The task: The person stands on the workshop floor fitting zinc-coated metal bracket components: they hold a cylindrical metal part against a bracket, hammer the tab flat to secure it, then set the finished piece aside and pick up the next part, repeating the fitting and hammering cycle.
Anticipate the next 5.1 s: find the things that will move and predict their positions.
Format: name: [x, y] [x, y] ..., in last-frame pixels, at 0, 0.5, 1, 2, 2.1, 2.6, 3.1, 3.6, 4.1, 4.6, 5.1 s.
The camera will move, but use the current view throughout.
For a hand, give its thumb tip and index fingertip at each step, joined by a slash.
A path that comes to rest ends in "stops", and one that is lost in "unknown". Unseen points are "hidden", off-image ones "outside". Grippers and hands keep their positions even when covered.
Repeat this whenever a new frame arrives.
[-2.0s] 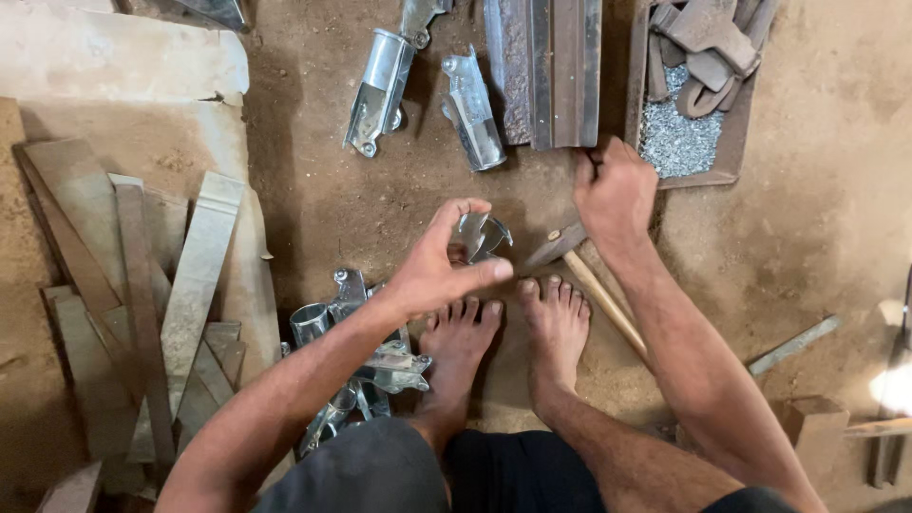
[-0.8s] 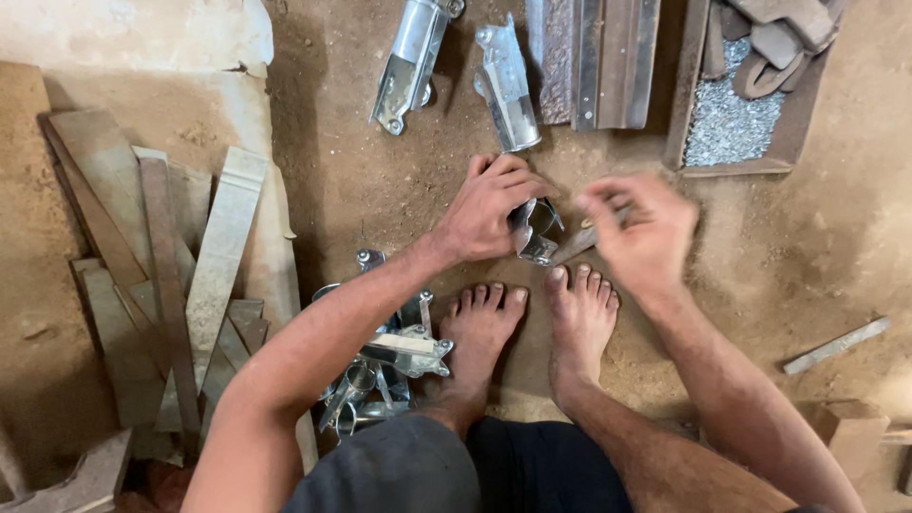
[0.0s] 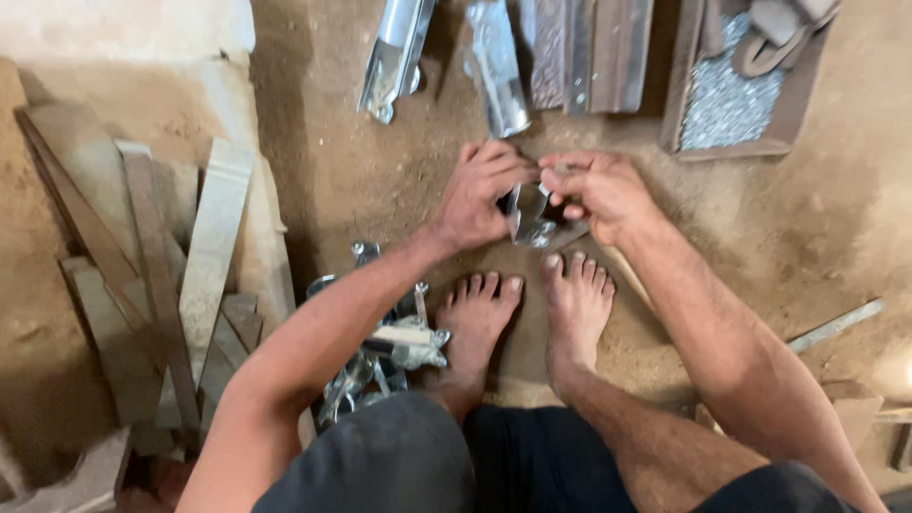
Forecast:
wooden-handled hammer: [606, 254] [606, 241] [701, 234] [766, 257] [692, 193] [713, 194] [640, 193] [605, 246] stops
zinc-coated tubular bracket: [534, 214] [522, 108] [522, 134] [528, 130] [527, 128] [525, 124] [524, 120] [643, 35] outside hidden hidden
zinc-coated tubular bracket: [496, 68] [496, 68] [496, 68] [496, 68] [496, 68] [496, 68] [496, 68] [497, 54] [473, 127] [407, 144] [514, 248]
left hand: [535, 209]/[554, 164] [529, 139]/[535, 95] [534, 157]/[534, 120] [526, 155]/[532, 112] [525, 156]/[532, 112] [524, 151]/[534, 108] [532, 145]/[537, 103] [545, 75]/[486, 0] [454, 177]/[452, 103] [418, 142]/[419, 90] [538, 223]/[535, 178]
right hand: [544, 174]/[543, 160] [621, 283]/[641, 258] [694, 300]/[721, 264] [695, 245]/[716, 213] [683, 247]/[704, 220] [703, 249]/[737, 235] [658, 257]/[681, 249] [688, 114]/[697, 97] [709, 108]/[723, 101] [730, 114]/[732, 108] [566, 115]/[590, 110]

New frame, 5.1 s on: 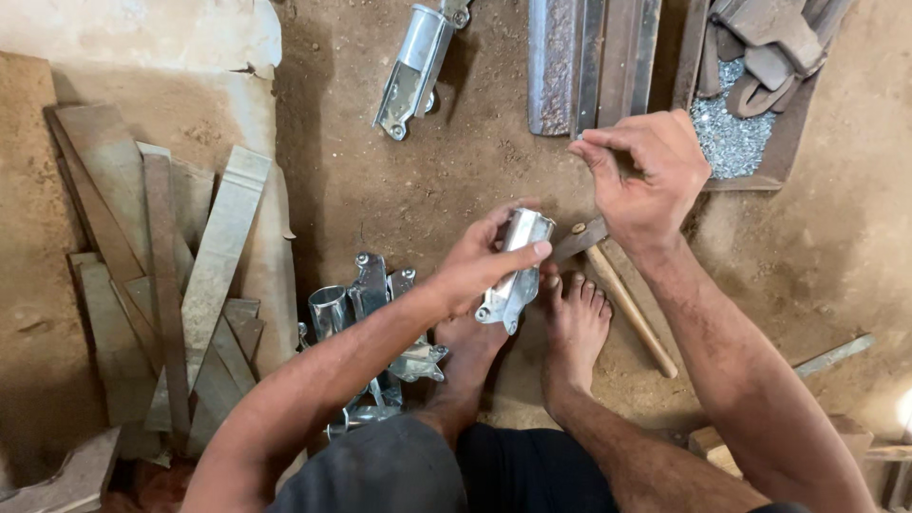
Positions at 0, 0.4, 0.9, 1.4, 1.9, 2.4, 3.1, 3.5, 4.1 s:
wooden-handled hammer: [604, 271] [604, 271] [604, 271] [603, 270] [602, 269] [601, 269] [666, 212] [685, 209] [669, 202]
zinc-coated tubular bracket: [516, 268] [522, 250] [558, 262] [552, 253] [548, 245] [547, 189] [553, 168] [555, 162] [555, 159]
left hand: [541, 244]/[539, 201] [554, 281]/[526, 167] [531, 221]/[581, 194] [531, 226]/[567, 198] [559, 250]/[564, 196] [555, 200]/[555, 141] [564, 174]/[568, 111] [566, 173]/[569, 107] [567, 167]/[573, 100]
right hand: [572, 143]/[595, 139] [581, 198]/[595, 174] [583, 259]/[584, 249] [570, 239]/[575, 223] [567, 240]/[571, 220] [616, 305]/[637, 282] [693, 281]/[704, 282] [693, 284]/[709, 289] [686, 274]/[705, 278]

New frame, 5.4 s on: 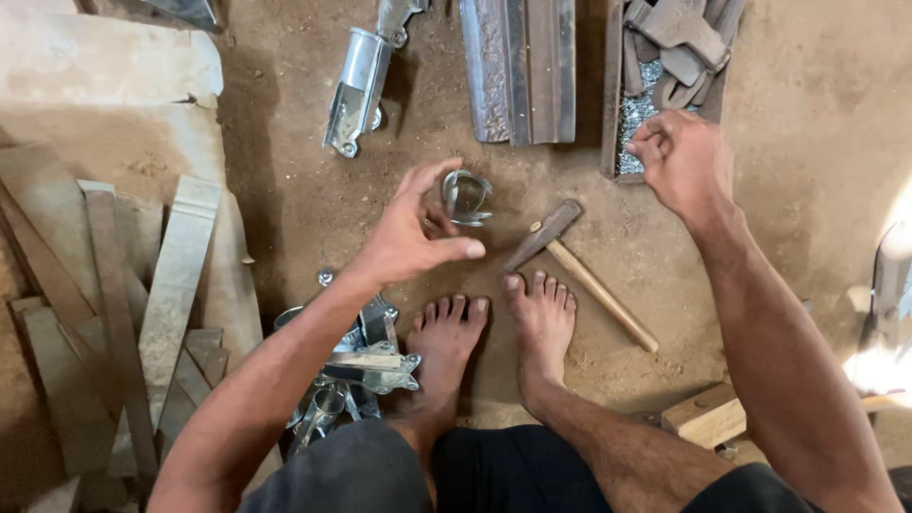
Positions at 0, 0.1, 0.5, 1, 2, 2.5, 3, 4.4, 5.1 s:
wooden-handled hammer: [567, 261] [567, 261] [567, 261] [567, 261] [567, 261] [562, 260] [623, 202] [660, 216] [627, 210]
zinc-coated tubular bracket: [465, 198] [466, 204] [488, 215] [489, 229] [491, 231] [474, 140] [480, 159] [480, 153] [481, 147]
left hand: [473, 245]/[458, 166] [470, 242]/[458, 157] [490, 231]/[504, 177] [481, 224]/[510, 187] [505, 230]/[513, 187] [483, 157]/[481, 125] [483, 174]/[485, 144] [479, 171]/[483, 137] [478, 166]/[486, 131]
right hand: [636, 139]/[640, 136] [650, 136]/[654, 135] [546, 142]/[545, 133] [529, 186]/[530, 174] [517, 212]/[524, 187] [596, 307]/[610, 284] [647, 286]/[671, 240] [638, 262]/[657, 227] [617, 257]/[625, 236]

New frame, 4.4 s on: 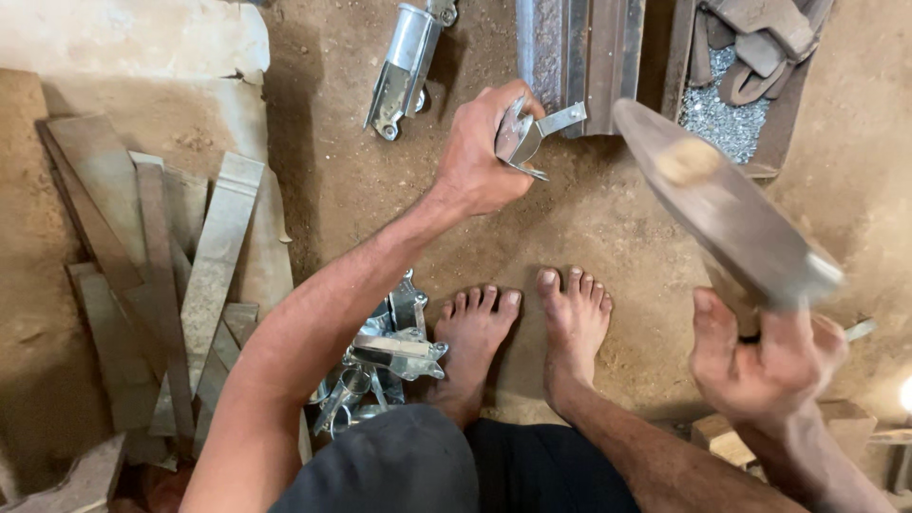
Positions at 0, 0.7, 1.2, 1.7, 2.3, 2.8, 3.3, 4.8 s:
wooden-handled hammer: [727, 221] [689, 211] [775, 269] [657, 227] [602, 258] [602, 258] [602, 258] hidden
zinc-coated tubular bracket: [523, 140] [524, 134] [523, 133] [521, 129] outside hidden hidden hidden
zinc-coated tubular bracket: [402, 71] [402, 71] [402, 71] [402, 71] [409, 62] [500, 236] [511, 250] [541, 254]
left hand: [523, 160]/[531, 123] [522, 154]/[534, 117] [522, 153]/[532, 117] [533, 155]/[541, 111] [421, 89]/[383, 0] [499, 205]/[508, 175] [540, 255]/[513, 184] [509, 221]/[557, 209]
right hand: [692, 267]/[717, 231] [670, 261]/[680, 239] [712, 277]/[730, 257] [654, 269]/[674, 259] [678, 141]/[695, 132] [683, 144]/[690, 137] [666, 154]/[660, 148] [560, 245]/[568, 226]

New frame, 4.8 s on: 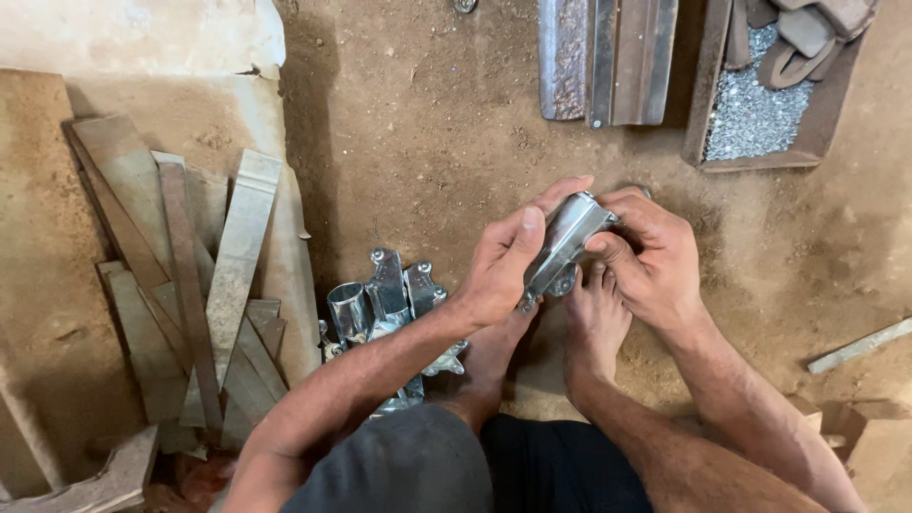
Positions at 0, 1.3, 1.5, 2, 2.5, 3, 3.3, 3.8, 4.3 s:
wooden-handled hammer: hidden [619, 244] [620, 249] [723, 236] [705, 201] [809, 289] [816, 298] [708, 177] hidden
zinc-coated tubular bracket: [564, 248] [556, 189] [568, 166] [569, 155] [568, 150] [574, 145] stops
left hand: [530, 214]/[581, 200] [563, 191]/[568, 140] [573, 165]/[577, 113] [576, 159]/[578, 101] [577, 158]/[580, 97] [580, 151]/[584, 91] [580, 149]/[584, 88] [581, 144]/[586, 81] [580, 145]/[588, 81]
right hand: [583, 238]/[591, 218] [639, 282]/[657, 268] [639, 304]/[659, 280] [733, 324]/[751, 303] [728, 273]/[755, 267] [728, 275]/[755, 253] [722, 271]/[752, 263] [727, 257]/[761, 252] [684, 253]/[708, 250]

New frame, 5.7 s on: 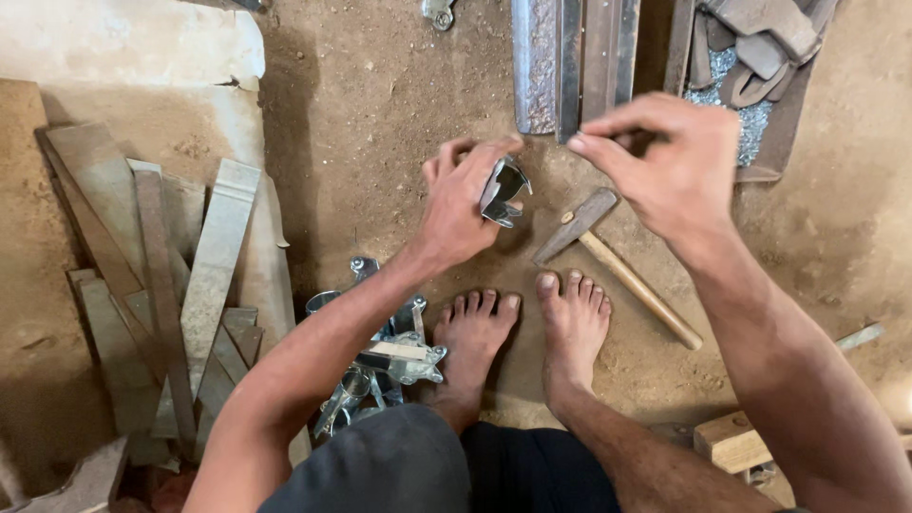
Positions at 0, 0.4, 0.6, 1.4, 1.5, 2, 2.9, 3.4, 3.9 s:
wooden-handled hammer: [598, 252] [598, 252] [598, 252] [598, 252] [598, 252] [608, 255] [726, 235] [663, 165] [769, 279]
zinc-coated tubular bracket: [504, 191] [521, 208] [518, 208] [518, 212] [508, 206] [510, 128] [517, 145] stops
left hand: [519, 210]/[519, 143] [517, 209]/[537, 169] [527, 201]/[544, 161] [535, 222]/[544, 176] [531, 219]/[540, 175] [523, 150]/[522, 117] [519, 167]/[524, 131] [524, 161]/[528, 127] [519, 169]/[523, 130]
right hand: [582, 139]/[598, 129] [580, 163]/[589, 152] [547, 212]/[537, 182] [549, 190]/[554, 168] [580, 220]/[595, 193] [646, 318]/[671, 290] [704, 272]/[719, 255] [699, 272]/[715, 275] [709, 295]/[722, 268]

